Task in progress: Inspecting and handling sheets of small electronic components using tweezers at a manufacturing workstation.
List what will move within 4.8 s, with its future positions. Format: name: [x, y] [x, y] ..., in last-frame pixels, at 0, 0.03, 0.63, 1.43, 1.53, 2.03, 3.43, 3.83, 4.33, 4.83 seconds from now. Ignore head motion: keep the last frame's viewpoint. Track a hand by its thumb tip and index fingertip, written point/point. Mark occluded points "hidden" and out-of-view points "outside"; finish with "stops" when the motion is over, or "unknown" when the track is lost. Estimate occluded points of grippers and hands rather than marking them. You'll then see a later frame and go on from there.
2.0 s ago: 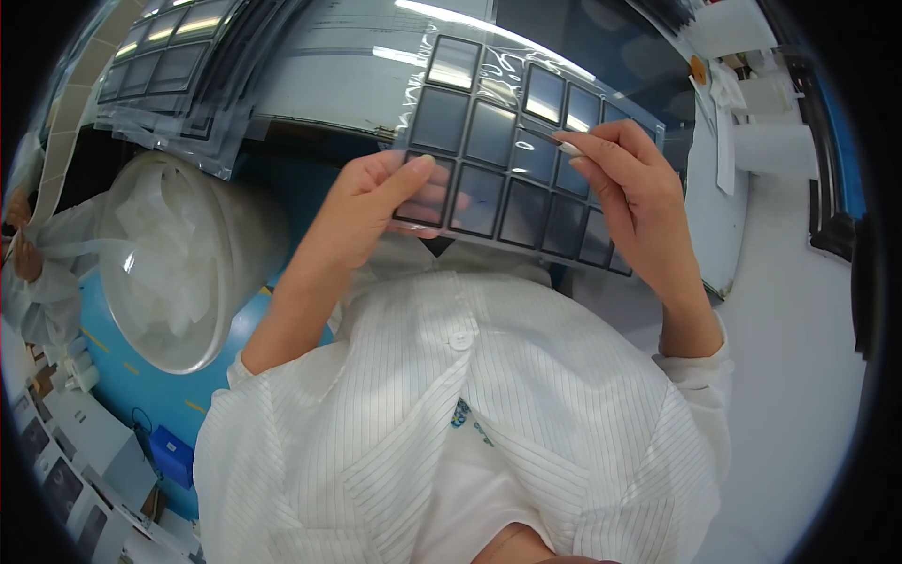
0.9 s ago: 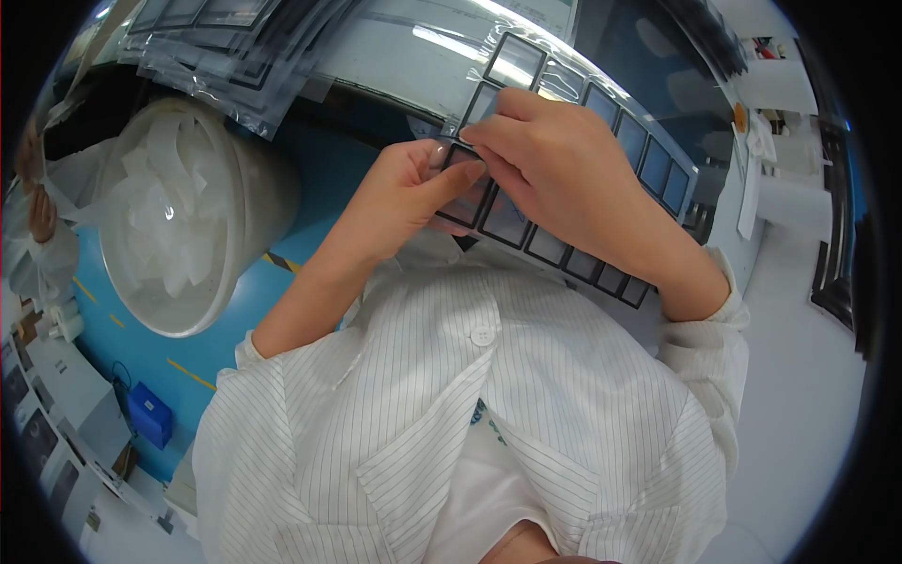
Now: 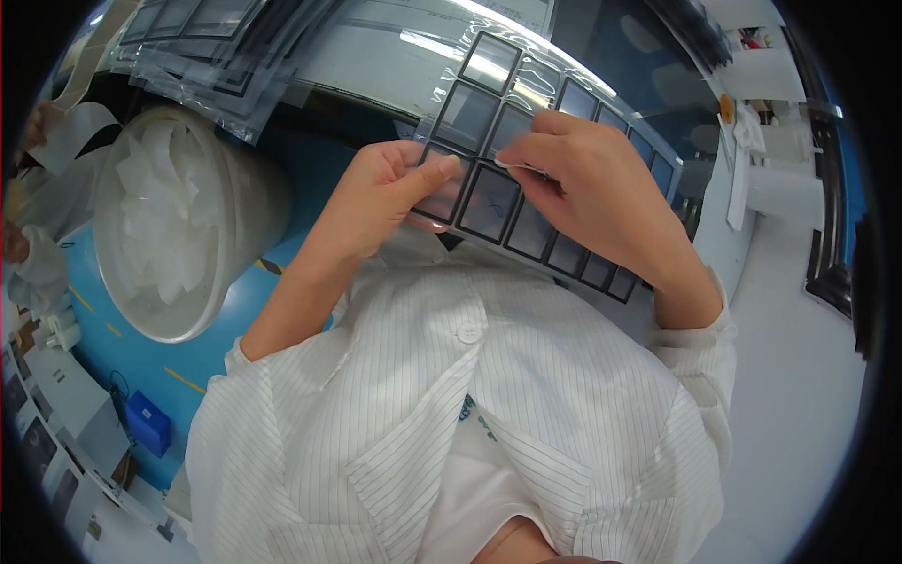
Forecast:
clear sheet of black-framed panels: [543, 169] [544, 169] [561, 167] [573, 189] [576, 188] [568, 187] [615, 197] [612, 202] [599, 200] [602, 199]
small metal blade tool: [502, 164] [508, 166] [622, 235] [641, 262] [641, 261] hidden [614, 317] [635, 291] [645, 271] [652, 270]
left hand: [456, 160]/[465, 175] [456, 160]/[464, 174] [446, 156]/[452, 171] [454, 163]/[462, 178] [457, 162]/[465, 177] [475, 163]/[480, 177] [583, 302]/[596, 256] [585, 281]/[588, 246] [602, 273]/[598, 257] [606, 278]/[596, 258]
right hand: [532, 172]/[518, 161] [539, 175]/[525, 164] [642, 244]/[637, 234] [661, 268]/[656, 263] [660, 269]/[656, 264] [684, 259]/[682, 246] [603, 305]/[621, 277] [616, 306]/[642, 266] [638, 293]/[649, 264] [664, 283]/[669, 273]

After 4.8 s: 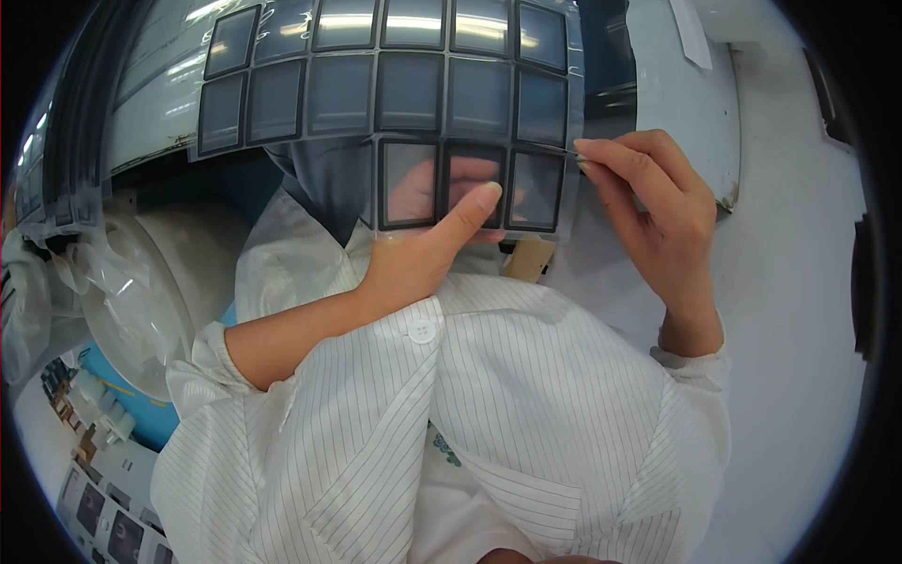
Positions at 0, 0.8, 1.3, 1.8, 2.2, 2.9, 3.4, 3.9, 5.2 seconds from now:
clear sheet of black-framed panels: [392, 92] [388, 91] [388, 93] [386, 94] [384, 94] [375, 71] [385, 59] stops
strip of black-framed panels: hidden hidden hidden hidden hidden hidden [488, 259] outside hidden
small metal blade tool: [567, 154] [567, 149] [563, 149] [562, 151] [547, 150] [619, 168] [644, 214] outside [540, 103]
left hand: [495, 194]/[486, 170] [494, 188]/[493, 182] [492, 193]/[491, 191] unknown
right hand: [599, 167]/[594, 148] [590, 156]/[585, 142] [584, 157]/[580, 145] [587, 160]/[579, 146] [578, 163]/[573, 146] [655, 163]/[658, 162] [582, 248]/[597, 222] outside [536, 98]/[519, 37]

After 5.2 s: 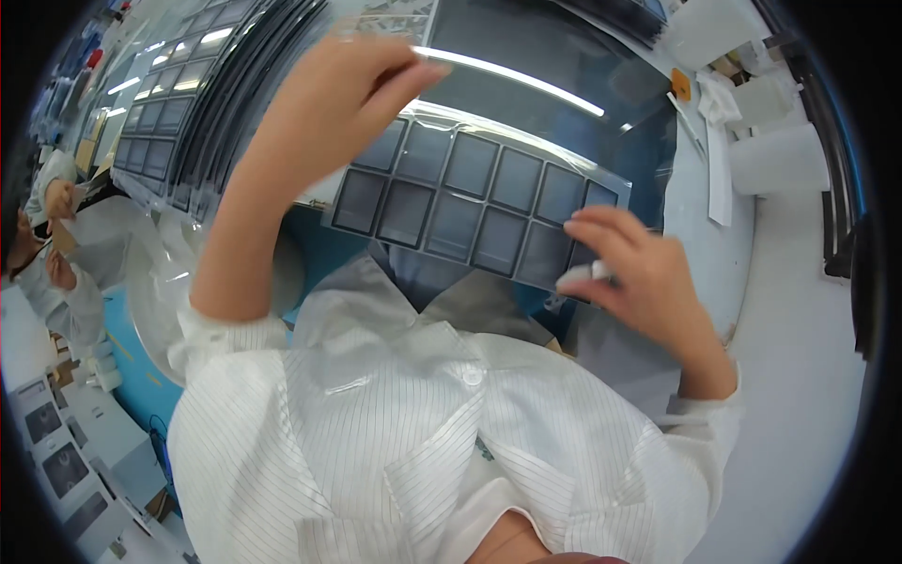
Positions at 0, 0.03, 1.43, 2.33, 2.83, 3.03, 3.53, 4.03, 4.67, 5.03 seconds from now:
clear sheet of black-framed panels: [482, 200] [482, 200] [446, 255] [434, 270] [436, 274] [439, 275] [432, 270] [429, 262] stops
small metal blade tool: [585, 274] [579, 286] [582, 312] [357, 234] [337, 233] [330, 229] [352, 233] [402, 246] [485, 272] [534, 285]
left hand: [440, 76]/[405, 90] [407, 97]/[378, 110] [339, 245]/[352, 196] [344, 260]/[360, 202] [351, 260]/[367, 203] [350, 257]/[366, 205] [347, 262]/[366, 205] [345, 261]/[364, 202] [346, 259]/[361, 196] [345, 257]/[358, 194]
right hand: [583, 268]/[583, 221] [578, 282]/[577, 234] [549, 327]/[550, 283] [390, 239]/[358, 231] [370, 236]/[349, 226] [363, 232]/[350, 226] [383, 238]/[367, 228] [438, 251]/[415, 241] [520, 279]/[500, 268] [567, 295]/[552, 283]

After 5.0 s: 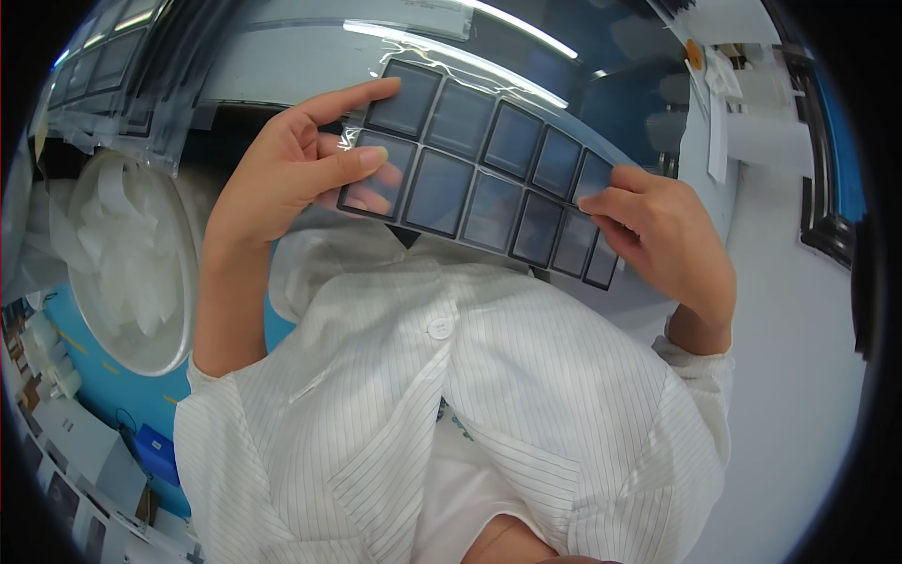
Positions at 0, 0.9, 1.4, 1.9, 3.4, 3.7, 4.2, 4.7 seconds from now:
clear sheet of black-framed panels: [482, 169] [549, 152] [549, 152] [540, 154] hidden hidden hidden hidden
strip of black-framed panels: hidden [455, 273] [514, 212] [532, 162] outside stops
small metal blade tool: [581, 209] [620, 240] [662, 255] [649, 211] [623, 18] [622, 16] [619, 11] outside
left hand: [384, 161]/[391, 93] [451, 294]/[490, 211] [357, 126]/[381, 80] [397, 142]/[462, 63] outside unknown
right hand: [613, 221]/[602, 208] [567, 283]/[579, 217] [622, 271]/[624, 246] [638, 213]/[644, 176] [631, 14]/outside [626, 21]/[624, 6] [628, 16]/[624, 2] outside

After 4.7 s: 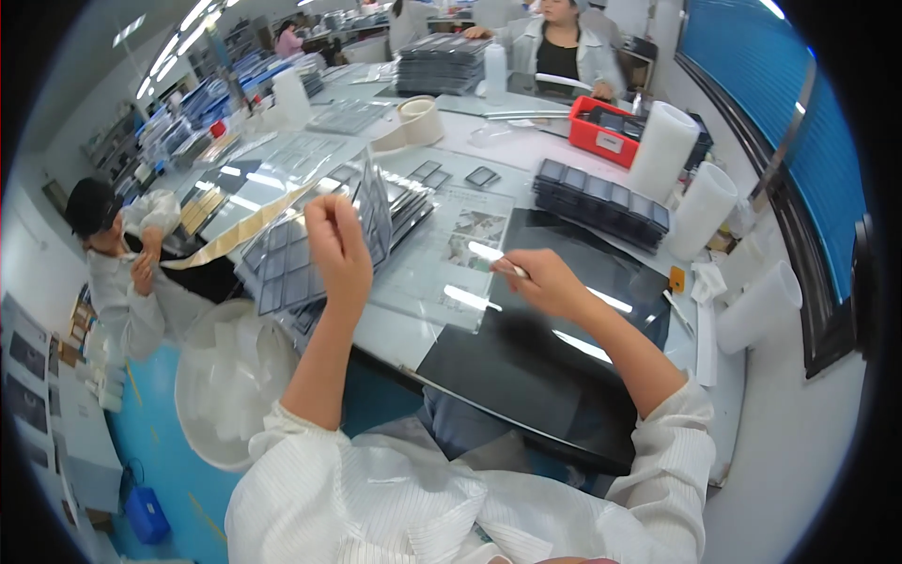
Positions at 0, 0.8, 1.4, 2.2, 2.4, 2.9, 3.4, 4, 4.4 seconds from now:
small metal blade tool: [514, 269] [445, 158] [546, 225] [667, 332] [658, 358] [672, 369] [687, 355] stops
clear sheet of black-framed panels: [321, 243] [327, 207] [328, 249] [538, 373] [546, 387] [546, 386] [552, 390] stops
left hand: [346, 204]/[350, 212] [239, 213]/[252, 208] [422, 243]/[410, 234] [467, 346]/[461, 354] [482, 344]/[470, 348] [490, 332]/[477, 328] [489, 348]/[473, 350] stops
right hand: [509, 265]/[504, 267] [416, 159]/[429, 160] [377, 167]/[407, 162] [643, 340]/[641, 331] [638, 360]/[638, 370] [653, 359]/[649, 373] [667, 355]/[660, 371] stops

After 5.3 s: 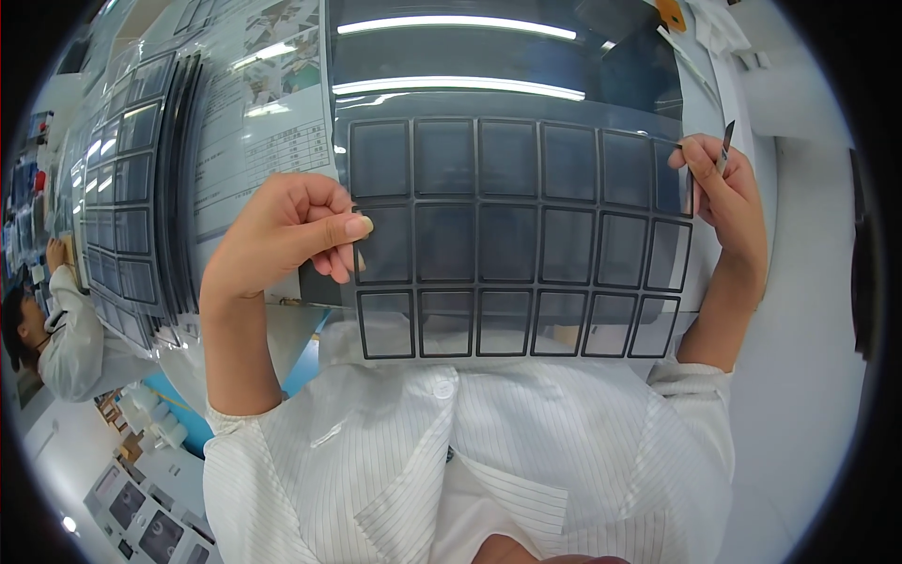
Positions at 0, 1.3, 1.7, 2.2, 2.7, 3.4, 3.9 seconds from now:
small metal blade tool: [724, 148] [716, 147] [723, 149] [754, 143] stops
clear sheet of black-framed panels: [528, 243] [530, 236] [524, 232] [543, 203] [531, 228] [531, 240] [527, 239]
left hand: [366, 222]/[347, 238] [480, 221]/[509, 156] [389, 102]/[364, 60] [383, 251]/[388, 259] [375, 286]/[378, 302] [383, 299]/[386, 313] [376, 297]/[382, 313]
right hand: [691, 141]/[679, 166] [684, 141]/[675, 169] [686, 143]/[673, 158] [720, 124]/[694, 128] [716, 128]/[703, 156] [719, 131]/[716, 166] [716, 131]/[713, 164]

